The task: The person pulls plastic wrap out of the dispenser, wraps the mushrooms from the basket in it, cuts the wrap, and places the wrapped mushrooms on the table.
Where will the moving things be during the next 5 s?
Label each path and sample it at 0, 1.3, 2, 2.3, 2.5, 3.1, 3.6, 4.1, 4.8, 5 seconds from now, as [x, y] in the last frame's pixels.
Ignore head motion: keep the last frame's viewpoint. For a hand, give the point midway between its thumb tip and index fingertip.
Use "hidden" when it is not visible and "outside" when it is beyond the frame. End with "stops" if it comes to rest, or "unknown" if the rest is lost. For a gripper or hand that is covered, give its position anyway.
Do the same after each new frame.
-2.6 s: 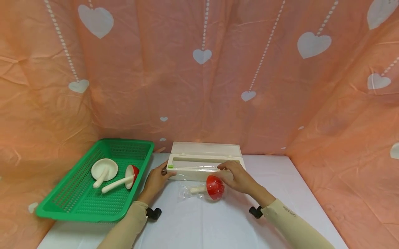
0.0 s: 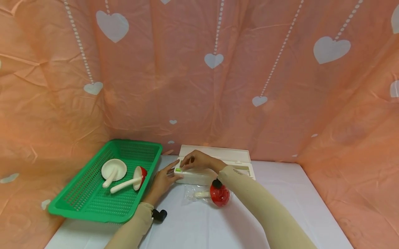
green slide cutter: [178, 169] [178, 169] [182, 169] [195, 171] [208, 172] [242, 176] [252, 177] stops
left hand: [178, 168] [178, 168] [178, 168] [178, 169] [178, 168] [179, 168] [179, 168] [178, 170] [186, 188] [193, 196]
right hand: [179, 169] [178, 171] [183, 171] [197, 171] [210, 172] [243, 176] [254, 178] [246, 179] [242, 184] [241, 189]

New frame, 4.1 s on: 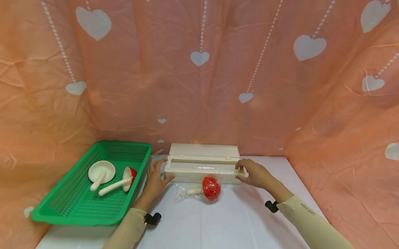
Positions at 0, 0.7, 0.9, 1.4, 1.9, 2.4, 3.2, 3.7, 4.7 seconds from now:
left hand: [168, 168] [176, 186] [184, 193] [194, 202] [197, 199] [198, 182] [205, 183] [200, 183] [182, 199]
right hand: [235, 174] [231, 179] [230, 184] [224, 193] [215, 187] [211, 187] [214, 192] [210, 192] [211, 189]

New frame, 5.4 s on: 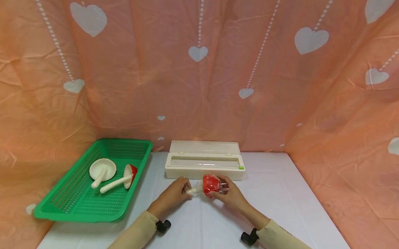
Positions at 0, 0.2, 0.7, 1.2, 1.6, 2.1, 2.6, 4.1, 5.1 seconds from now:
red-capped toy mushroom in plastic wrap: [206, 187] [206, 188] [204, 190] [203, 190] [205, 192] [206, 190] [206, 179] [209, 173] [248, 159]
left hand: [189, 195] [190, 197] [194, 199] [194, 198] [195, 200] [196, 199] [199, 188] [205, 183] [172, 165]
right hand: [211, 185] [210, 185] [209, 185] [211, 182] [212, 182] [214, 178] [216, 183] [208, 193] [247, 180]

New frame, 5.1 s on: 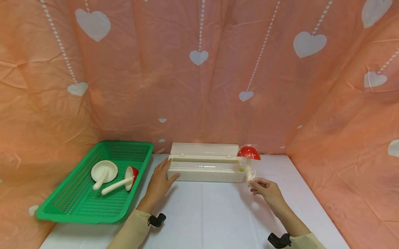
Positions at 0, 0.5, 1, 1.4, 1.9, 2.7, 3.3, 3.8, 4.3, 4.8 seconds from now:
red-capped toy mushroom in plastic wrap: [249, 160] [263, 162] [268, 164] [271, 164] [270, 165] stops
right hand: [247, 182] [262, 183] [270, 183] [275, 181] [277, 182] [277, 176] [244, 168] [233, 170] [233, 169] [234, 164]

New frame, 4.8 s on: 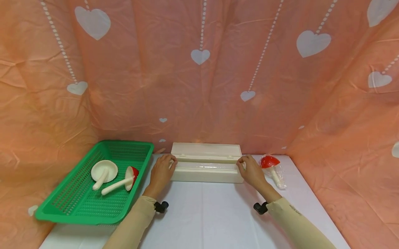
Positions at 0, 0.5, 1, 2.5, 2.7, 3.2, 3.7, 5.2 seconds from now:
clear plastic wrap sheet: [207, 165] [207, 162] [208, 158] [208, 147] [209, 145] [210, 140] [210, 137] [209, 154]
left hand: [174, 162] [174, 157] [174, 151] [173, 129] [173, 125] [173, 117] [171, 110] [165, 143]
right hand: [236, 165] [235, 159] [237, 154] [244, 134] [245, 131] [249, 123] [249, 116] [250, 148]

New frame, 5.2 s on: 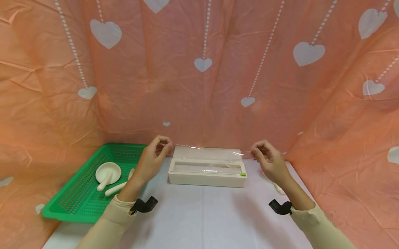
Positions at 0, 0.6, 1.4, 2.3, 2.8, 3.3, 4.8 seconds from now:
clear plastic wrap sheet: [210, 156] [206, 182] [206, 204] [205, 206] [205, 207] [205, 208] [204, 210]
left hand: [169, 145] [172, 182] [170, 218] [170, 230] [170, 230] [169, 229] [116, 186]
right hand: [249, 151] [239, 193] [234, 232] [233, 227] [234, 231] stops

